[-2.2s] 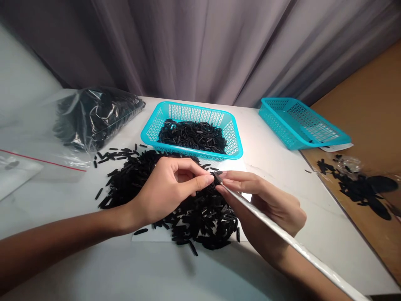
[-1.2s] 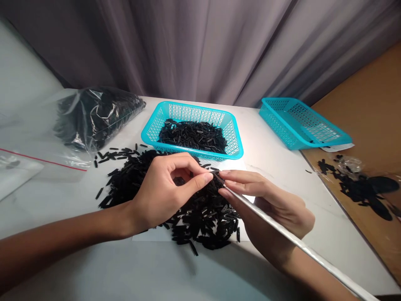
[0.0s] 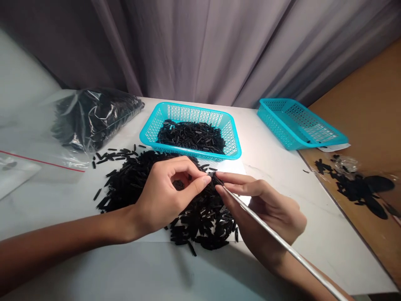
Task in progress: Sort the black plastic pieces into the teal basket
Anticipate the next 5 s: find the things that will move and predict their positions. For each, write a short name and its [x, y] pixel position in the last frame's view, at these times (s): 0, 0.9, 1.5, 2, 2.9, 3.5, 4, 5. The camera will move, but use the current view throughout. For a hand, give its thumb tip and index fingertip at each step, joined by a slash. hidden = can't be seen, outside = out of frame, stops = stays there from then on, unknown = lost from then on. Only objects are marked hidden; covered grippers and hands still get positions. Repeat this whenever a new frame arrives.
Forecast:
white craft knife: [279, 240] [289, 228] [300, 223] [302, 229] [299, 234] [264, 252] [276, 221] [282, 242]
small black plastic piece: [214, 178] [205, 173] [207, 181] [208, 184] [215, 178] [212, 183] hidden hidden
left hand: [209, 177]/[206, 186] [213, 181]/[209, 169] [212, 186]/[204, 181] [211, 195]/[204, 186] [213, 178]/[211, 183] [213, 182]/[209, 190] [183, 141]/[191, 118] [208, 181]/[215, 153]
right hand: [221, 192]/[227, 197] [216, 190]/[224, 195] [217, 194]/[226, 193] [217, 197]/[228, 200] [225, 193]/[234, 195] [220, 197]/[217, 209] [226, 176]/[229, 180] [218, 181]/[219, 182]

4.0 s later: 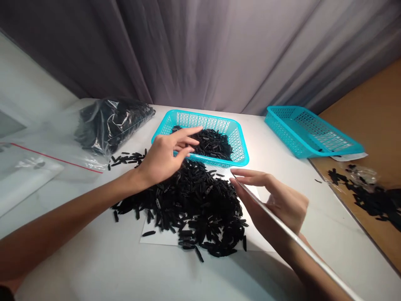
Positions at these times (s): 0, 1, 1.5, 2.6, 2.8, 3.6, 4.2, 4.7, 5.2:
white craft knife: [286, 229] [292, 251] [295, 252] [287, 189] [289, 206] [285, 198] stops
handful of black plastic pieces: hidden hidden hidden hidden hidden [184, 186] [193, 186] [212, 176] [220, 171]
left hand: [192, 147]/[200, 126] [217, 186]/[224, 159] [219, 183]/[220, 179] [171, 170]/[173, 146] [142, 212]/[147, 160] [180, 215]/[183, 168] [181, 206]/[191, 171] [206, 185]/[211, 167] [201, 162]/[206, 158]
right hand: [233, 182]/[237, 185] [226, 187]/[227, 187] [226, 188]/[229, 187] [251, 159]/[247, 161] [287, 186]/[267, 179] [191, 208]/[191, 171] [207, 194]/[200, 184] [202, 185]/[200, 175] [206, 175]/[207, 172]

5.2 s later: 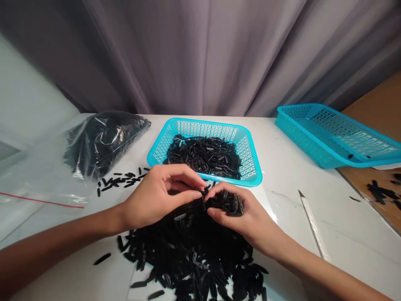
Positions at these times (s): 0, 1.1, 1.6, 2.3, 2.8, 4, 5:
handful of black plastic pieces: [226, 202] [236, 199] [244, 201] [241, 198] [242, 202] [228, 206] [239, 201]
left hand: [200, 193]/[206, 189] [205, 197]/[199, 192] [206, 203]/[196, 194] [207, 193]/[207, 182] [207, 199]/[208, 195] [211, 203]/[222, 181] [205, 195]/[203, 192]
right hand: [208, 209]/[209, 204] [213, 198]/[215, 201] [217, 199]/[220, 200] [216, 195]/[217, 197] [215, 200]/[218, 202] [207, 209]/[210, 210] [213, 198]/[213, 200]

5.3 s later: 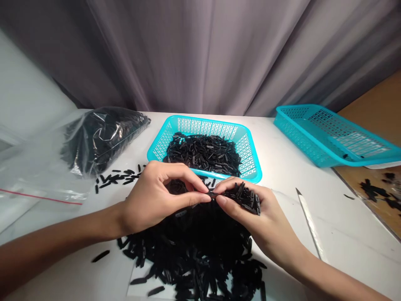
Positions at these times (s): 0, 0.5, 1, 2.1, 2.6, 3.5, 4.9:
handful of black plastic pieces: [242, 197] [241, 197] [231, 201] [239, 194] [236, 195] [224, 213] [241, 196]
left hand: [210, 196]/[206, 194] [208, 193]/[206, 195] [214, 203]/[219, 201] [205, 184]/[208, 182] [202, 180]/[203, 178] [213, 213]/[215, 208] [208, 193]/[208, 190]
right hand: [215, 194]/[216, 196] [216, 196]/[217, 199] [205, 204]/[208, 203] [213, 190]/[215, 198] [211, 191]/[213, 200] [200, 219]/[195, 215] [213, 191]/[215, 195]

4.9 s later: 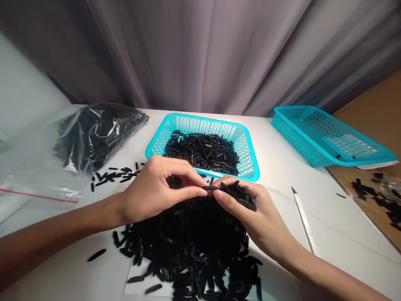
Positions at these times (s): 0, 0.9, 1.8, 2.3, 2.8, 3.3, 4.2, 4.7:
left hand: [207, 191]/[206, 188] [207, 196]/[207, 192] [206, 190]/[206, 190] [207, 188]/[206, 186] [210, 215]/[215, 189] [208, 227]/[221, 208] [201, 204]/[208, 201] [208, 208]/[211, 197]
right hand: [212, 189]/[213, 193] [215, 189]/[217, 197] [213, 195]/[215, 202] [195, 239]/[198, 185] [236, 182]/[229, 192] [368, 199]/[349, 190] [220, 211]/[210, 206] [208, 212]/[201, 192]

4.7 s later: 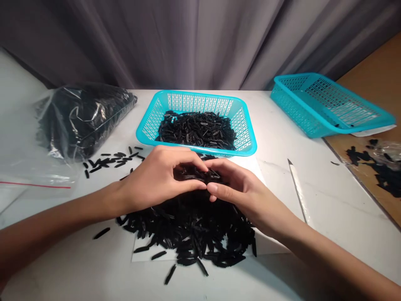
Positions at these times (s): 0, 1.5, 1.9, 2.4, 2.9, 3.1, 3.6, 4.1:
handful of black plastic pieces: [212, 176] [226, 191] [234, 188] [236, 187] [237, 188] [237, 189] [317, 151] [230, 197]
left hand: [204, 182]/[207, 172] [208, 179]/[221, 130] [206, 172]/[207, 170] [209, 173]/[206, 172] [210, 174]/[208, 172] [211, 175]/[208, 174] [208, 173]/[205, 168] [217, 189]/[222, 183]
right hand: [203, 185]/[196, 168] [209, 176]/[208, 185] [217, 170]/[213, 178] [218, 171]/[218, 179] [221, 170]/[220, 183] [218, 172]/[218, 184] [312, 114]/[294, 134] [218, 162]/[212, 193]

